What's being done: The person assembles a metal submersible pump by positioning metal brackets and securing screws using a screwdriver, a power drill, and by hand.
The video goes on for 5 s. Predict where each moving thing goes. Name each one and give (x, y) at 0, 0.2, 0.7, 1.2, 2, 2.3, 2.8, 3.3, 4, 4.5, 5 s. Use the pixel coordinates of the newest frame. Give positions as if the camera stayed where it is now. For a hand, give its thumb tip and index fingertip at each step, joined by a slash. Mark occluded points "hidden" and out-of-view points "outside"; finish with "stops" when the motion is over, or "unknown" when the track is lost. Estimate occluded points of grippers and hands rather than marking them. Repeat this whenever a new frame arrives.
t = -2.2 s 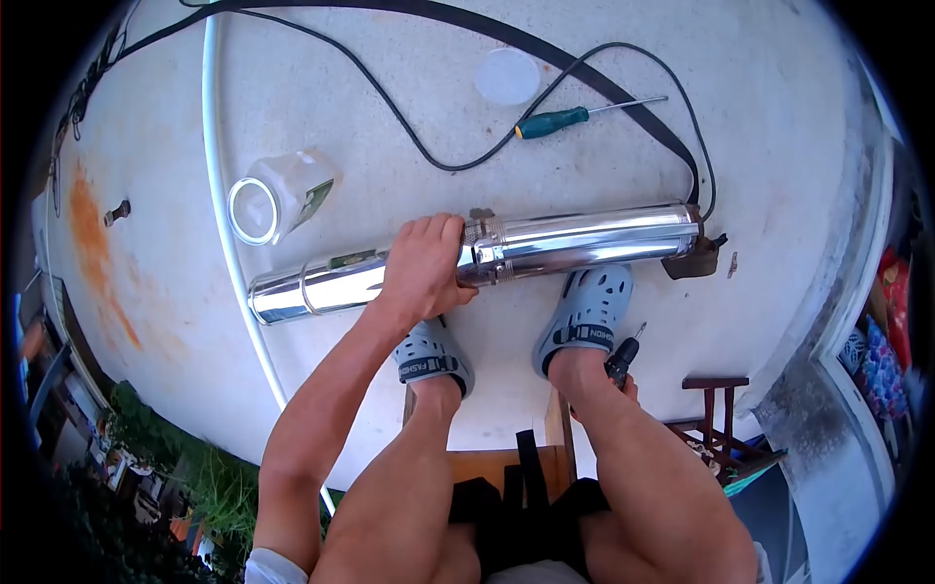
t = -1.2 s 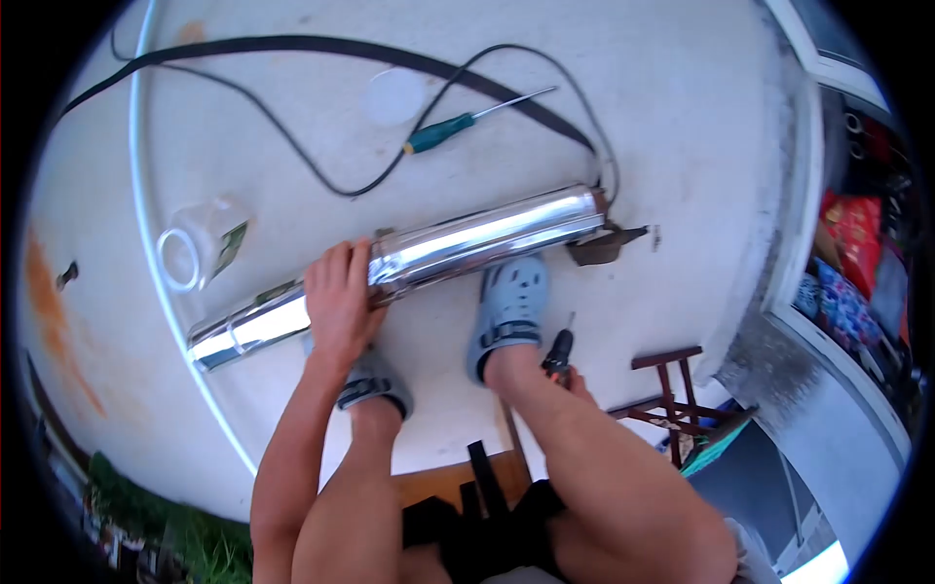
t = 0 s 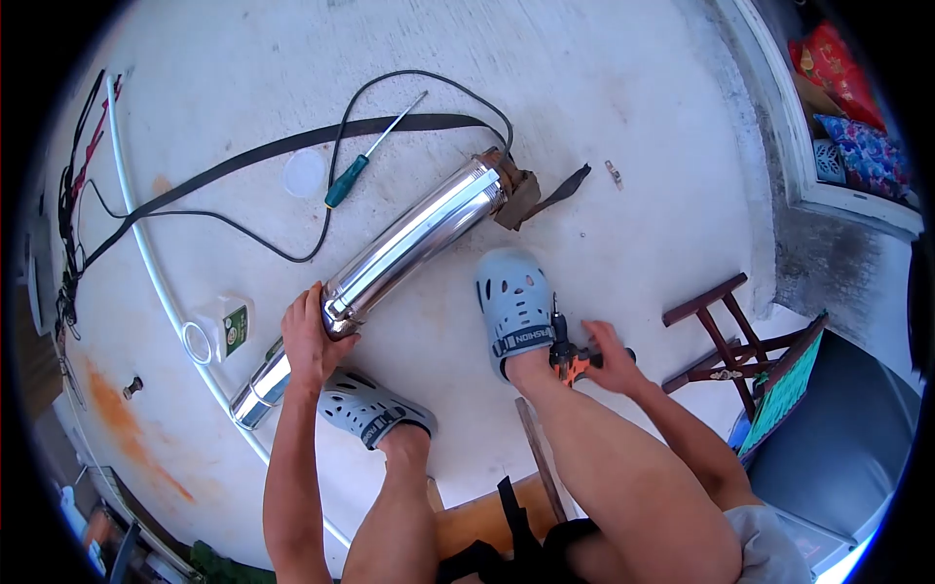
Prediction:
left hand: (349, 341)/(318, 284) (346, 339)/(319, 280) (348, 340)/(320, 278) (353, 341)/(320, 285) (351, 343)/(317, 286) (349, 341)/(317, 283) (349, 342)/(317, 283) (348, 342)/(317, 283) (349, 342)/(318, 282) (309, 280)/(291, 258) (336, 257)/(333, 240)
right hand: (584, 363)/(583, 318) (573, 287)/(582, 243) (502, 198)/(507, 155) (527, 183)/(529, 151) (512, 123)/(509, 119) (496, 134)/(493, 127) (485, 167)/(474, 164) (487, 166)/(474, 169) (486, 161)/(474, 162) (542, 141)/(534, 133) (646, 262)/(647, 260)

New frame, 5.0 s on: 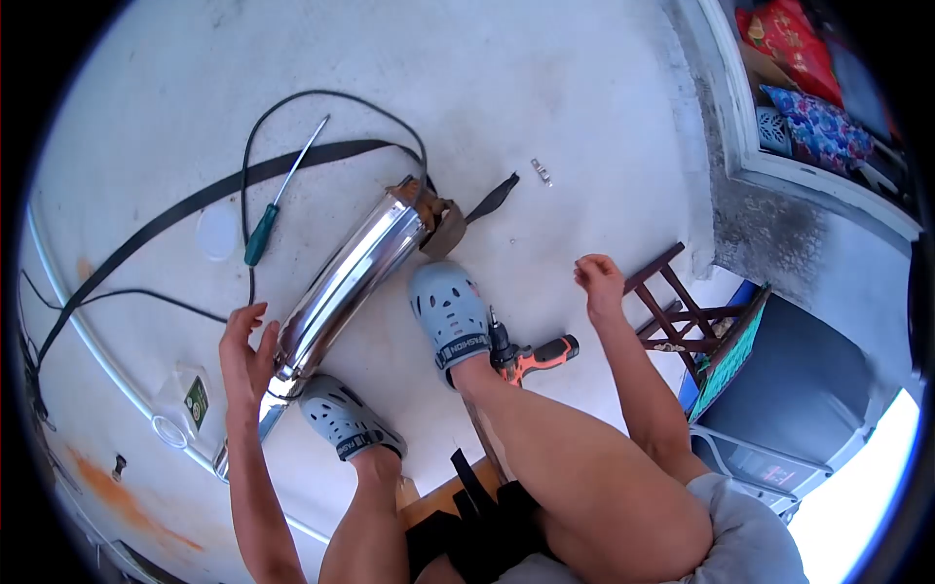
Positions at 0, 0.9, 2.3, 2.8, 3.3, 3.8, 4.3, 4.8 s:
stainless steel submersible pump: (310, 333) (307, 324) (302, 342) (301, 345) (303, 342) (287, 344) stops
small metal bracket: (542, 172) (536, 168) (422, 229) (419, 228) (427, 232) (426, 224) (418, 235) (416, 236)
left hand: (271, 325)/(263, 306) (306, 315)/(298, 291) (405, 232)/(389, 202) (407, 236)/(393, 203) (411, 240)/(400, 207) (408, 232)/(397, 201) stops
right hand: (580, 257)/(581, 255) (539, 176)/(543, 174) (432, 210)/(432, 211) (439, 204)/(434, 197) (449, 219)/(445, 210) (438, 221)/(434, 213) (433, 239)/(430, 231) (430, 239)/(427, 230)

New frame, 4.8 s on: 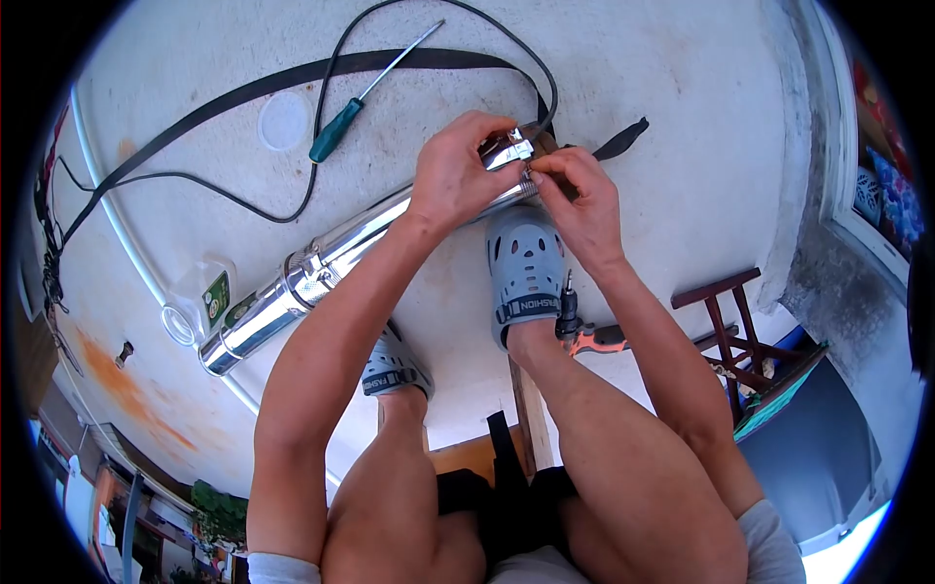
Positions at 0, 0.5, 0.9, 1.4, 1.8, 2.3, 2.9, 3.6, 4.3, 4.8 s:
left hand: (514, 163)/(509, 127) (515, 167)/(508, 129) (516, 167)/(510, 130) (517, 171)/(508, 132) (517, 171)/(512, 134) (517, 170)/(511, 134) (518, 172)/(514, 139) (520, 173)/(517, 139) (520, 176)/(522, 151) (522, 177)/(523, 152)

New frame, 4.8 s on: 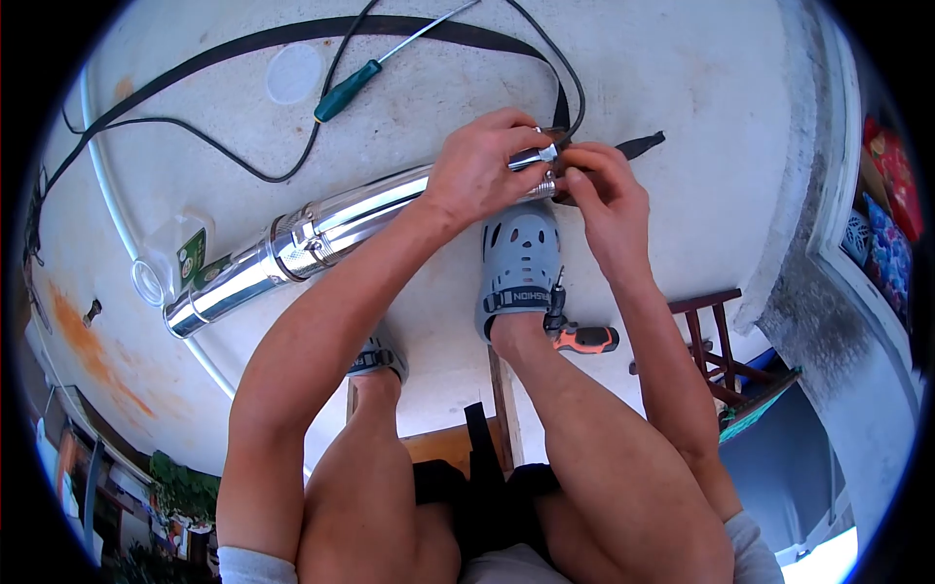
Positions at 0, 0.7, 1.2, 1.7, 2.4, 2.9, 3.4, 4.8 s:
stainless steel submersible pump: (330, 232) (355, 227) (340, 233) stops
orange and black cordless drill: (568, 337) (568, 337) (564, 334) (715, 296) (661, 295) (660, 290) (657, 282) (640, 273)
right hand: (571, 178)/(571, 165) (566, 366)/(587, 351) (573, 354)/(582, 315) (675, 332)/(678, 305) (638, 337)/(645, 319) (641, 342)/(637, 302) (630, 331)/(639, 303) (630, 328)/(641, 299)

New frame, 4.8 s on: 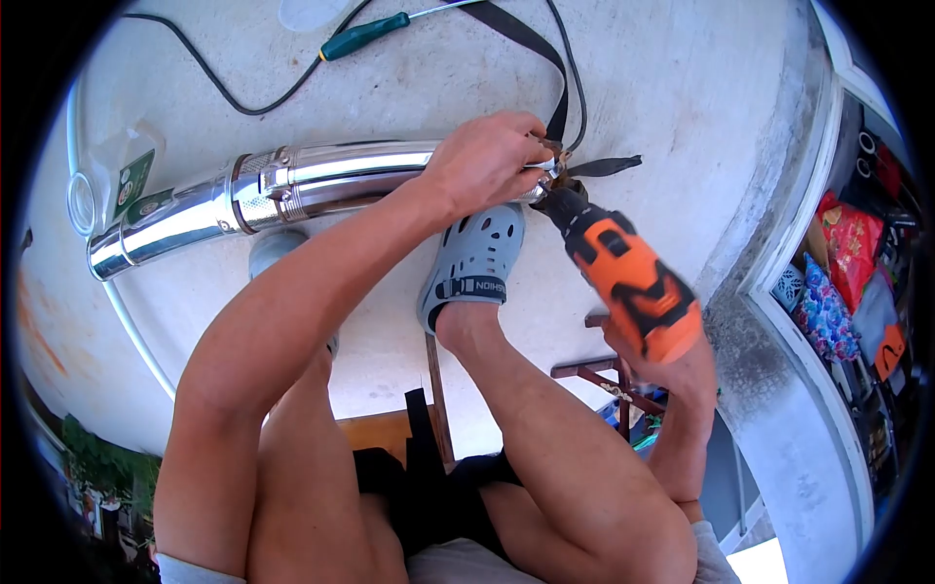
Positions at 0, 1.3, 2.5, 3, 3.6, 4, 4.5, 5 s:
stainless steel submersible pump: (310, 182) (325, 197) (332, 220) (336, 212) (339, 207) (357, 202) (325, 204) (314, 202)
orange and black cordless drill: (631, 282) (547, 309) stops
left hand: (533, 171)/(543, 153) (502, 179)/(486, 138) (492, 223)/(502, 176) (490, 217)/(500, 168) (492, 215)/(499, 165) (498, 209)/(493, 159) (495, 210)/(492, 161) (496, 215)/(493, 170)
right hand: (608, 330)/(619, 305) (588, 296)/(608, 283) (550, 211)/(557, 221) (565, 218)/(569, 213) (564, 212)/(570, 204) (595, 273)/(607, 262) (525, 331)/(558, 311) (514, 159)/(509, 134)

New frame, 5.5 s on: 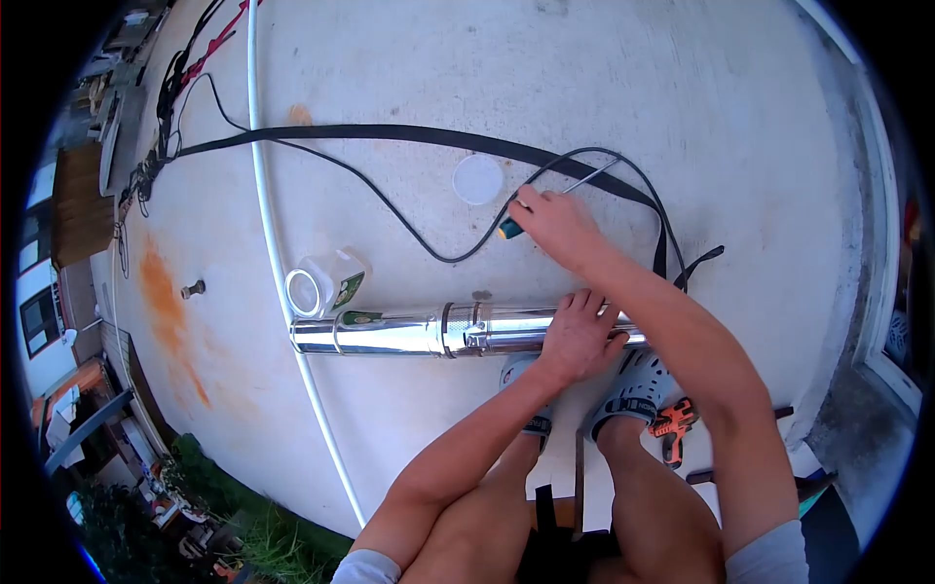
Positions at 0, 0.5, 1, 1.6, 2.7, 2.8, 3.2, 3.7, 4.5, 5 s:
stainless steel submersible pump: (494, 331) (497, 331) (495, 330) (495, 330) (494, 329) (493, 329) (496, 327) (498, 330) (508, 332) (520, 335)
green-handled screwdriver: (532, 212) (762, 418) (702, 436) (702, 434) (682, 432) (683, 430) (688, 430) (689, 426) (688, 422) (699, 417)
left hand: (621, 340)/(619, 303) (630, 348)/(634, 310) (653, 359)/(644, 304) (653, 358)/(644, 304) (651, 355)/(644, 305) (648, 354)/(644, 305) (644, 356)/(647, 306) (638, 351)/(650, 307) (669, 322)/(662, 315) (655, 315)/(648, 310)
right hand: (538, 224)/(526, 211) (771, 453)/(780, 431) (708, 460)/(711, 451) (708, 457)/(712, 449) (677, 446)/(687, 417) (679, 447)/(688, 417) (686, 447)/(686, 416) (685, 455)/(684, 422) (683, 458)/(683, 436) (692, 459)/(691, 434)

